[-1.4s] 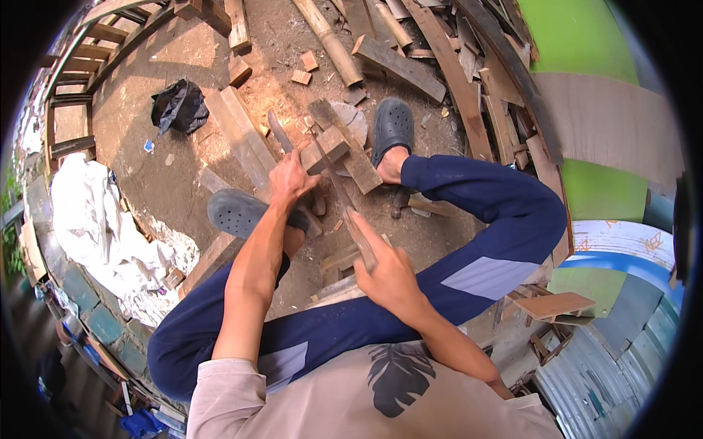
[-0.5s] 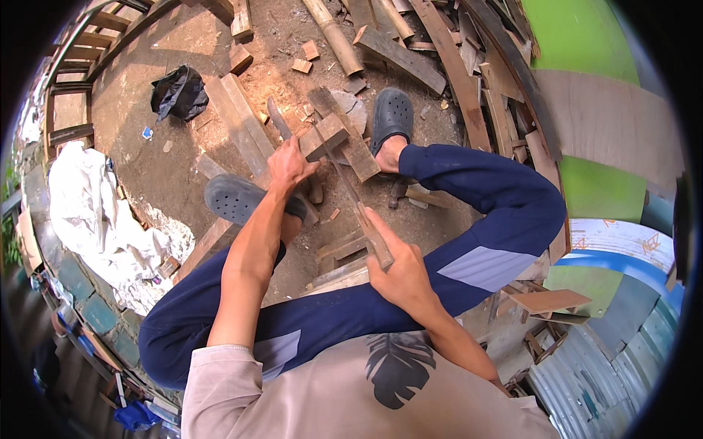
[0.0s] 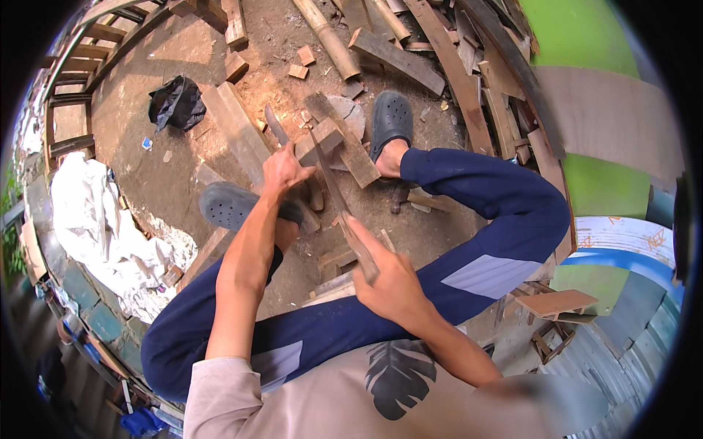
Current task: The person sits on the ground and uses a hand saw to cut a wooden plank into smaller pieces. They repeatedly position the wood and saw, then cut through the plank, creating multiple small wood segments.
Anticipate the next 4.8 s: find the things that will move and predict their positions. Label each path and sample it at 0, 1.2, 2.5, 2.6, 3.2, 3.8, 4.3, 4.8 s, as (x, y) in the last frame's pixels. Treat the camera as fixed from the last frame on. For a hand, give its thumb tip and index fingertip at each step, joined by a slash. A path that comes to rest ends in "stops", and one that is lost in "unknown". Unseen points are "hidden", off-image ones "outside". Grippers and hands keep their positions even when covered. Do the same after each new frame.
hand saw with wooden handle: (341, 206) (346, 202) (334, 182) (352, 215) (325, 161) (324, 166) (345, 198) (352, 210)
right hand: (358, 259)/(355, 205) (353, 255)/(354, 201) (347, 238)/(345, 190) (364, 278)/(364, 223) (337, 210)/(338, 167) (340, 217)/(335, 174) (352, 252)/(354, 200) (361, 272)/(363, 219)

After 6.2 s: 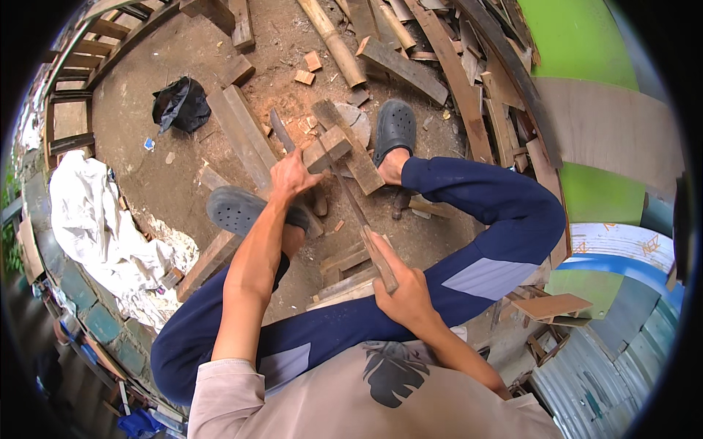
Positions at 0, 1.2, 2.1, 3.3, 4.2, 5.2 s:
hand saw with wooden handle: (360, 217) (330, 159) (332, 161) (352, 209) (350, 199) (327, 160)
right hand: (372, 274)/(372, 223) (341, 195)/(340, 159) (343, 200)/(344, 163) (364, 257)/(362, 208) (366, 249)/(362, 203) (344, 200)/(343, 163)

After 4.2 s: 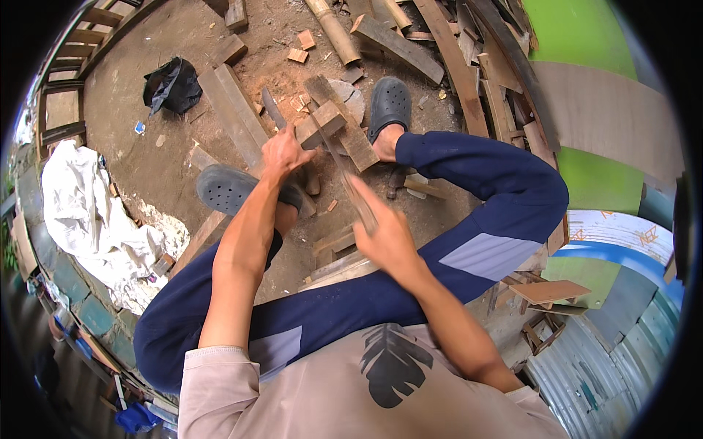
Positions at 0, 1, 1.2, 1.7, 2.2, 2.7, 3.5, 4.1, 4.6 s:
hand saw with wooden handle: (342, 171) (319, 132) (368, 219) (441, 179) (416, 143) (393, 138) (382, 135) (388, 138) (388, 138)
long wooden plank with a saw cut: (218, 222) (222, 222) (222, 223) (221, 215) (270, 166) (266, 189) (284, 203) (280, 198) (274, 183)
left hand: (312, 152)/(290, 133) (320, 153)/(298, 132) (317, 154)/(294, 132) (331, 132)/(305, 111) (318, 135)/(293, 118) (331, 158)/(306, 139) (343, 176)/(325, 156) (344, 166)/(322, 150) (331, 165)/(310, 134)
right hand: (359, 223)/(354, 175) (336, 173)/(335, 135) (389, 276)/(385, 225) (459, 243)/(465, 196) (438, 204)/(441, 161) (425, 197)/(423, 156) (415, 192)/(415, 151) stops

